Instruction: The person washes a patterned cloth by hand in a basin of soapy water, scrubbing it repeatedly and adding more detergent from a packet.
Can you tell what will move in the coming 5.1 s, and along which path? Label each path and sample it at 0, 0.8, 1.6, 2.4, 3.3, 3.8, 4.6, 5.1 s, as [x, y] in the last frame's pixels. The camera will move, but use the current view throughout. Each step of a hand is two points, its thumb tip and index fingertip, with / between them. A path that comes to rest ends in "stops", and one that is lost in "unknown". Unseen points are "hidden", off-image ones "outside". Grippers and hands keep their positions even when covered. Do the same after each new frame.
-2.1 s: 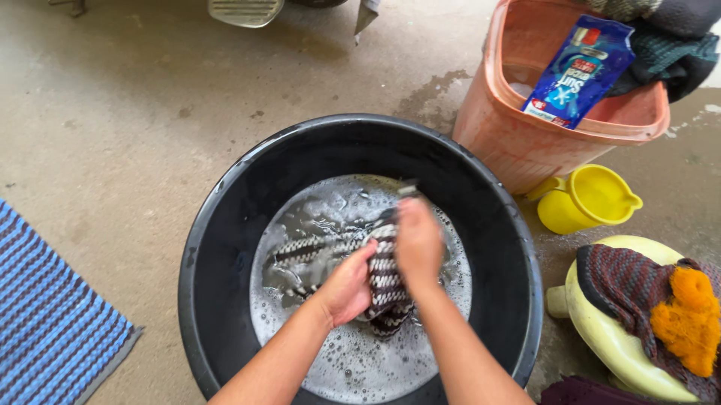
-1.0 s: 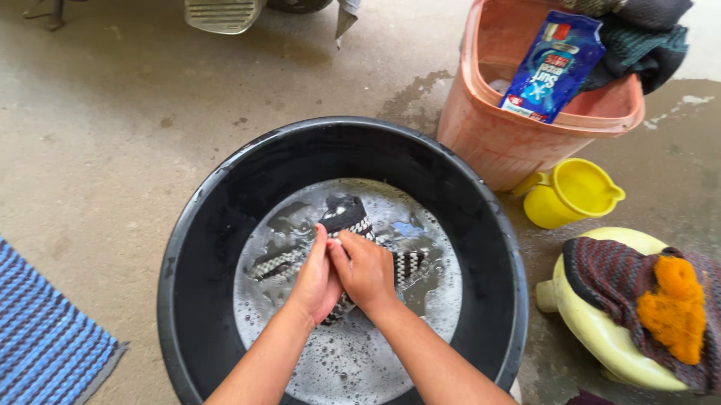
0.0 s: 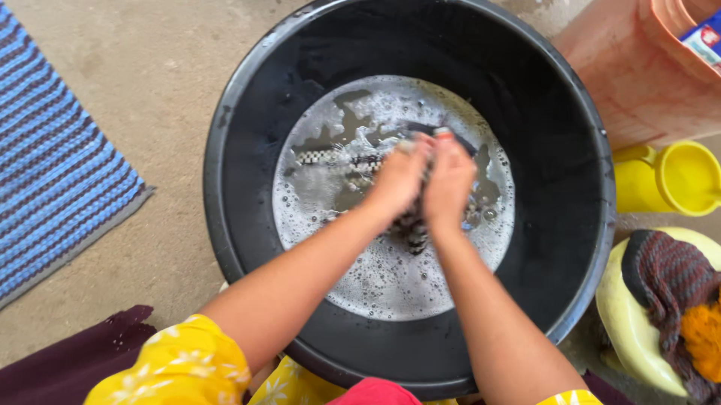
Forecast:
black and white striped knitted cloth: [415, 191] [426, 172] [424, 170] [431, 194] [409, 193] [422, 175] stops
left hand: [426, 138]/[431, 158] [397, 135]/[409, 137] [404, 131]/[439, 147] [431, 161]/[462, 173] [391, 138]/[415, 150] [382, 142]/[379, 147] [413, 152]/[434, 160] [421, 150]/[441, 149]
right hand: [442, 142]/[421, 144] [395, 181]/[390, 186] [421, 155]/[412, 159] [483, 126]/[470, 138] [505, 130]/[477, 137] [509, 123]/[495, 152] [471, 133]/[459, 130] [476, 131]/[468, 136]

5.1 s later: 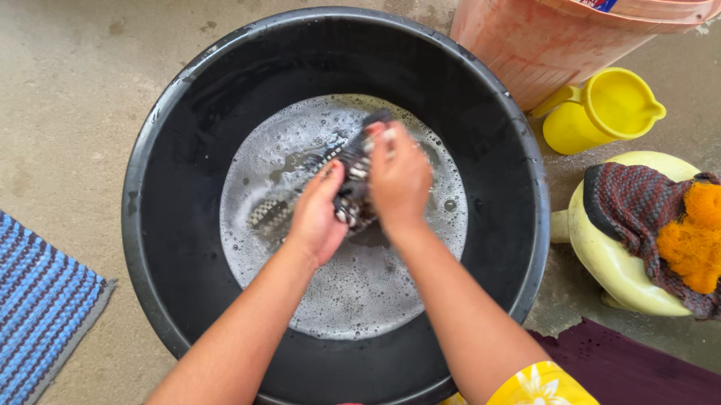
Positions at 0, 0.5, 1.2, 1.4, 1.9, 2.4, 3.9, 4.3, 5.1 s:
black and white striped knitted cloth: [349, 186] [341, 180] [343, 178] [358, 196] [346, 180] [349, 186] [300, 187] [345, 170] [313, 182]
left hand: [338, 164]/[359, 156] [285, 148]/[313, 147] [281, 143]/[306, 147] [340, 174]/[359, 168] [285, 142]/[310, 126] [305, 151]/[326, 145] [276, 132]/[284, 141] [347, 188]/[334, 140] [256, 126]/[302, 127]
right hand: [375, 131]/[373, 138] [305, 191]/[307, 183] [302, 192]/[307, 184] [390, 127]/[382, 127] [300, 193]/[304, 184] [312, 188]/[316, 180] [328, 163]/[335, 145] [354, 134]/[364, 126] [286, 177]/[302, 117]

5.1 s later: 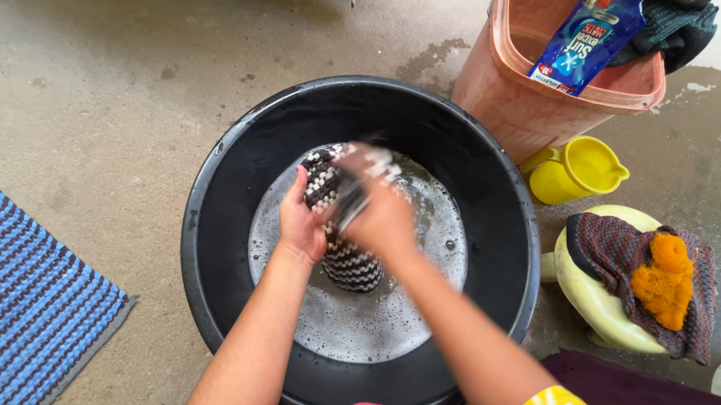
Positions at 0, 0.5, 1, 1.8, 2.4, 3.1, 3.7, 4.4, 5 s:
black and white striped knitted cloth: [344, 219] [367, 247] [354, 200] [354, 203] [357, 182] [344, 210] [383, 178] [431, 128] [422, 158]
left hand: [299, 167]/[337, 172] [338, 177]/[375, 179] [319, 170]/[357, 165] [294, 163]/[371, 160] [284, 169]/[361, 164] [269, 157]/[320, 138] [308, 195]/[328, 154] [370, 242]/[381, 244] [372, 246]/[383, 249]
right hand: [325, 213]/[343, 165] [350, 172]/[364, 163] [336, 220]/[341, 176] [352, 177]/[359, 145] [341, 207]/[356, 169] [361, 192]/[358, 194] [483, 104]/[480, 109] outside outside

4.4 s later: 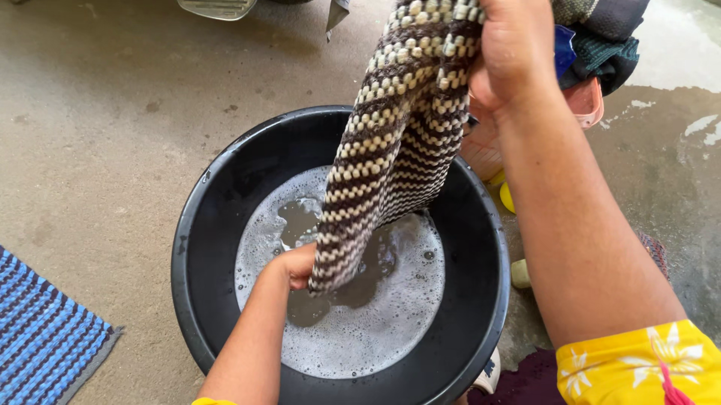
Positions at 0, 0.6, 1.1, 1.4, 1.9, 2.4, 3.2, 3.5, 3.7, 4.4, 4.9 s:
black and white striped knitted cloth: [394, 146] [389, 173] [370, 201] [357, 189] [323, 228] [334, 225] [309, 217] [306, 222] [327, 226] [340, 228] [347, 208]
left hand: [345, 255]/[356, 257] [347, 258]/[358, 261] [296, 202]/[319, 194] [282, 184]/[302, 174] [321, 196]/[335, 190] [345, 219]/[351, 218] [306, 207]/[312, 204] [328, 224]/[325, 217] [338, 238]/[332, 229] [340, 225]/[329, 213] [338, 204]/[354, 186]
right hand: outside [498, 15]/[479, 22] [486, 77]/[463, 81] [472, 113]/[454, 112] [347, 206]/[350, 192] [370, 175]/[351, 195] [318, 235]/[319, 203] [333, 196]/[330, 178] [368, 172]/[339, 185] [381, 178]/[352, 176] [381, 182]/[349, 184]

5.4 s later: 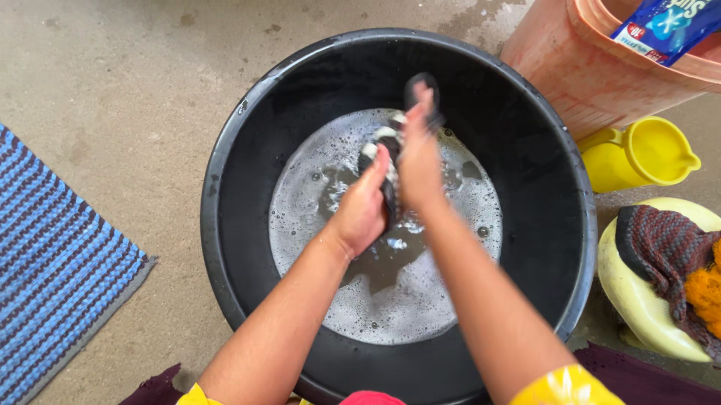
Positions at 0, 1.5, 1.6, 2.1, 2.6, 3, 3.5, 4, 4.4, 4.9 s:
black and white striped knitted cloth: [389, 163] [399, 184] [394, 179] [414, 156] [435, 132] [464, 99] [436, 82] [432, 44] [528, 83] [368, 134]
left hand: [376, 148]/[413, 150] [370, 140]/[395, 139] [338, 125]/[363, 122] [251, 105]/[277, 84] [226, 100]/[255, 71] [247, 117]/[267, 61] [303, 169]/[379, 182] [340, 147]/[384, 146] [309, 114]/[349, 99] [321, 114]/[376, 97]
right hand: [424, 98]/[412, 98] [448, 91]/[420, 124] [505, 75]/[480, 112] [643, 72]/[579, 59] outside unknown

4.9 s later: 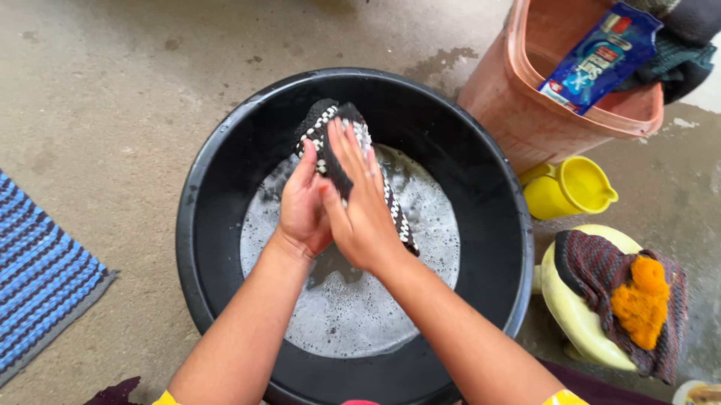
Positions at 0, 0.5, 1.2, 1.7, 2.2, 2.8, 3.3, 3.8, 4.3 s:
black and white striped knitted cloth: [344, 163] [377, 193] [360, 206] [347, 191] [371, 202] [357, 218] [350, 203] [338, 194] [348, 206]
left hand: [304, 144]/[351, 134] [345, 157]/[392, 156] [336, 157]/[381, 162] [288, 154]/[337, 160] [308, 139]/[355, 149] [338, 203]/[327, 170] [334, 217]/[339, 177] [341, 219]/[337, 172] [345, 198]/[330, 171]
right hand: [321, 185]/[331, 131] [380, 99]/[368, 85] [363, 141]/[366, 103] [301, 256]/[298, 200] [449, 155]/[419, 152] [383, 224]/[386, 195] [345, 244]/[344, 181] [352, 234]/[349, 194] [360, 250]/[346, 206]

